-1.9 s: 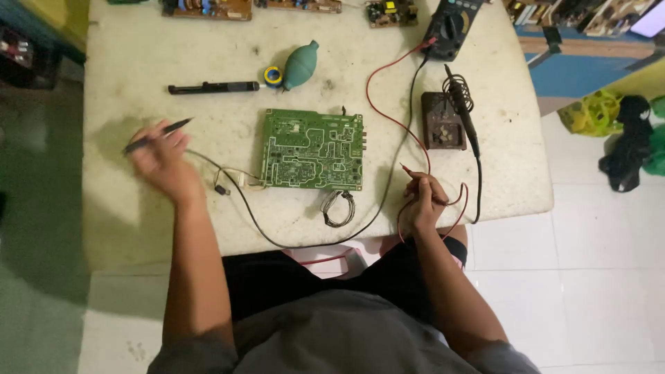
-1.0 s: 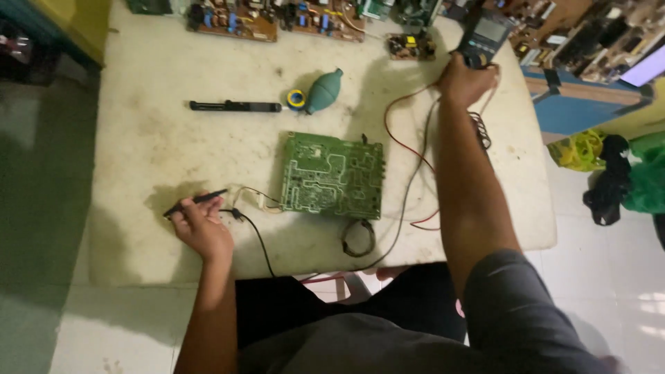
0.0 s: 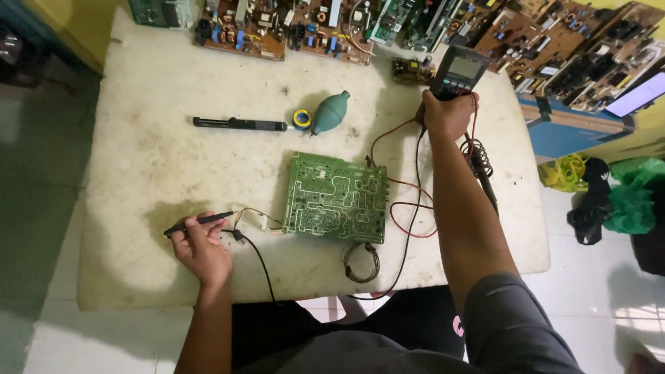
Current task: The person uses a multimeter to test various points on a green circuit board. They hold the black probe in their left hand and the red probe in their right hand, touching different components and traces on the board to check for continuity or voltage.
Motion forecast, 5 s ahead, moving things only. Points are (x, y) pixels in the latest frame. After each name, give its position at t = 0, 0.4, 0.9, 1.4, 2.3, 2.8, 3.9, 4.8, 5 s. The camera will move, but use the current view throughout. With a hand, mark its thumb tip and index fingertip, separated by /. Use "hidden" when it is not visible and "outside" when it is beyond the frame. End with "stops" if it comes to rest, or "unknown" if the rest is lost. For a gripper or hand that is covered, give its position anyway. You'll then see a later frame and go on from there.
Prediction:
black digital multimeter: (453, 83) (466, 88) (432, 79) (431, 95) (428, 95) (430, 102) stops
left hand: (187, 221)/(191, 220) (189, 218)/(193, 219) (191, 216)/(193, 217) (191, 216)/(192, 218) (192, 214)/(192, 214) (195, 213)/(196, 214) stops
right hand: (421, 97)/(454, 98) (430, 95)/(463, 100) (401, 93)/(440, 94) (402, 108)/(439, 110) (397, 107)/(437, 112) (415, 191)/(442, 180) (453, 213)/(480, 209) (418, 136)/(427, 99) (408, 134)/(418, 98)

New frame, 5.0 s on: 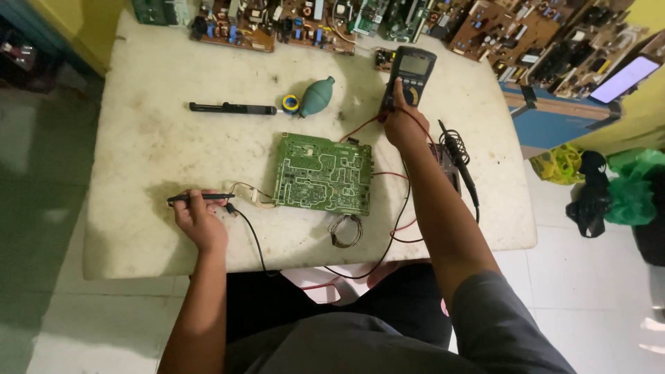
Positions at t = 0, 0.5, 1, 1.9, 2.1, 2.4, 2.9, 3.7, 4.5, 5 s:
black multimeter probe: (201, 197) (193, 196) (314, 255) (323, 286) (325, 288) (324, 288) (324, 286) hidden (319, 151) (317, 150)
red multimeter probe: hidden hidden (431, 293) (399, 304) (400, 306) (399, 309) (405, 309) (415, 225) (392, 177) (391, 171)
left hand: (193, 190)/(196, 193) (182, 191)/(186, 193) (328, 260)/(319, 248) (337, 292)/(330, 284) stops
right hand: (389, 115)/(396, 80) (433, 172)/(426, 158) (414, 287)/(428, 294) (376, 305)/(380, 301) (375, 304)/(381, 305) (380, 306)/(389, 308) (377, 302)/(381, 304) (409, 224)/(408, 222) (380, 175)/(389, 175) (378, 171)/(388, 170)

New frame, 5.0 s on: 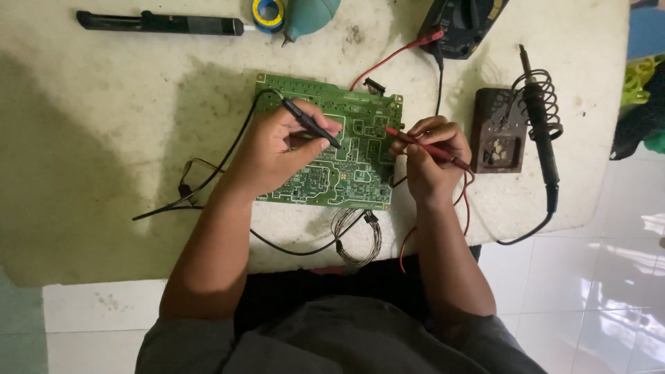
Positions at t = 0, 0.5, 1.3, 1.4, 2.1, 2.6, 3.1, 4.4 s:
black multimeter probe: (311, 123) (301, 145) (288, 149) (289, 149) (287, 148) (280, 144) (308, 126) (309, 126)
red multimeter probe: (426, 148) (405, 158) (393, 176) stops
left hand: (327, 141)/(327, 127) (319, 154)/(318, 147) (311, 157)/(298, 151) (311, 157)/(299, 151) (310, 157)/(298, 149) (306, 151)/(294, 145) (326, 134)/(320, 128) (328, 133)/(322, 126)
right hand: (406, 145)/(421, 144) (388, 157)/(403, 158) (375, 168)/(385, 175) stops

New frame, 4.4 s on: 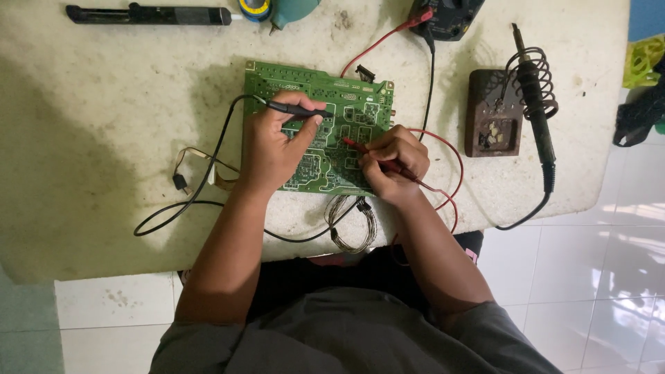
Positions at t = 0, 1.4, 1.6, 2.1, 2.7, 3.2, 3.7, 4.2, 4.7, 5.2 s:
red multimeter probe: (381, 159) (382, 159) (382, 159) (381, 159) (382, 159) (401, 128) stops
left hand: (316, 117)/(310, 110) (316, 117)/(311, 110) (316, 117)/(311, 110) (317, 117)/(311, 109) (316, 116)/(311, 109) (316, 116)/(309, 109) (317, 116)/(310, 110) (316, 116)/(310, 109) (319, 105)/(316, 101) (321, 101)/(317, 97)
right hand: (363, 152)/(372, 159) (363, 153)/(374, 158) (363, 153)/(374, 159) (362, 152)/(372, 158) (363, 153)/(373, 158) (393, 120)/(399, 128) stops

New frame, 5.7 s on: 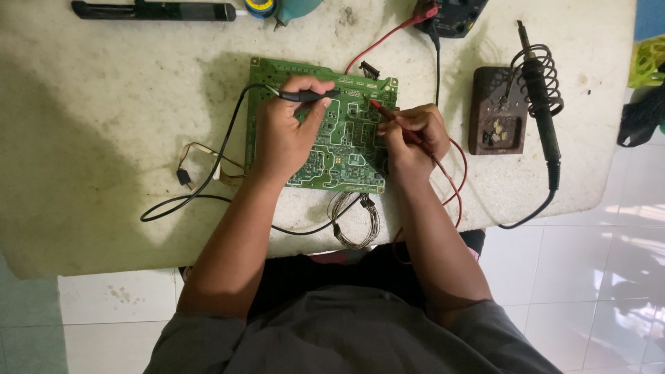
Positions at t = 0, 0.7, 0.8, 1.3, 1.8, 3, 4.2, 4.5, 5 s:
black multimeter probe: (308, 96) (308, 96) (307, 95) (308, 97) (308, 96) (308, 97) (305, 98) (294, 105) (259, 131)
red multimeter probe: (401, 126) (401, 126) (400, 125) (400, 126) (400, 126) (402, 127) (401, 132) (419, 138) (418, 169)
green circuit board: (320, 125) (320, 125) (320, 125) (320, 125) (320, 125) (320, 125) (320, 125) (320, 125) (318, 143)
left hand: (326, 98)/(323, 92) (326, 98)/(323, 91) (326, 97)/(323, 92) (326, 99)/(323, 94) (326, 99)/(323, 93) (325, 100)/(323, 94) (326, 98)/(322, 93) (318, 107)/(312, 102) (282, 119)/(276, 121)
right hand: (396, 118)/(401, 127) (395, 118)/(400, 126) (395, 118)/(401, 126) (396, 119)/(399, 126) (395, 118)/(399, 126) (394, 120)/(399, 127) (389, 118)/(396, 126) (414, 127)/(415, 134) (382, 174)/(386, 158)

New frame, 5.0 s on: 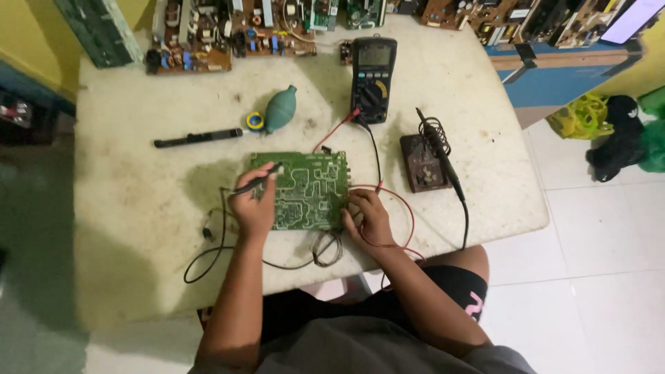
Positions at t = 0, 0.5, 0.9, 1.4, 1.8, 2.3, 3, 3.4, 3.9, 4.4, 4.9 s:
black multimeter probe: (256, 183) (247, 203) (274, 222) (287, 222) (294, 231) (262, 213) (291, 237) (293, 235) (296, 231) stops
red multimeter probe: (372, 203) (385, 200) (417, 210) (384, 241) (391, 245) (408, 249) (418, 193) (368, 219) (360, 230) (355, 231) (355, 230)
green circuit board: (298, 191) (302, 181) (318, 192) stops
coil of solder wire: (327, 248) (327, 248) (327, 248) (348, 250) (351, 250) (360, 246) (347, 250) (347, 250) (347, 250) hidden hidden
left hand: (271, 175)/(267, 175) (267, 202)/(256, 201) (294, 223)/(283, 220) (308, 221)/(297, 222) (313, 226)/(307, 226) (283, 208)/(273, 208) (309, 226)/(303, 230) (312, 226)/(306, 229) (311, 222)/(307, 221) (315, 222)/(310, 224) (316, 226)/(311, 228)
right hand: (347, 209)/(347, 197) (352, 213)/(358, 212) (382, 220)/(386, 217) (359, 257)/(358, 253) (365, 256)/(364, 253) (379, 254)/(380, 255) (459, 198)/(422, 189) (359, 220)/(363, 217) (351, 225)/(357, 232) (346, 225)/(350, 231) (347, 225)/(352, 229)

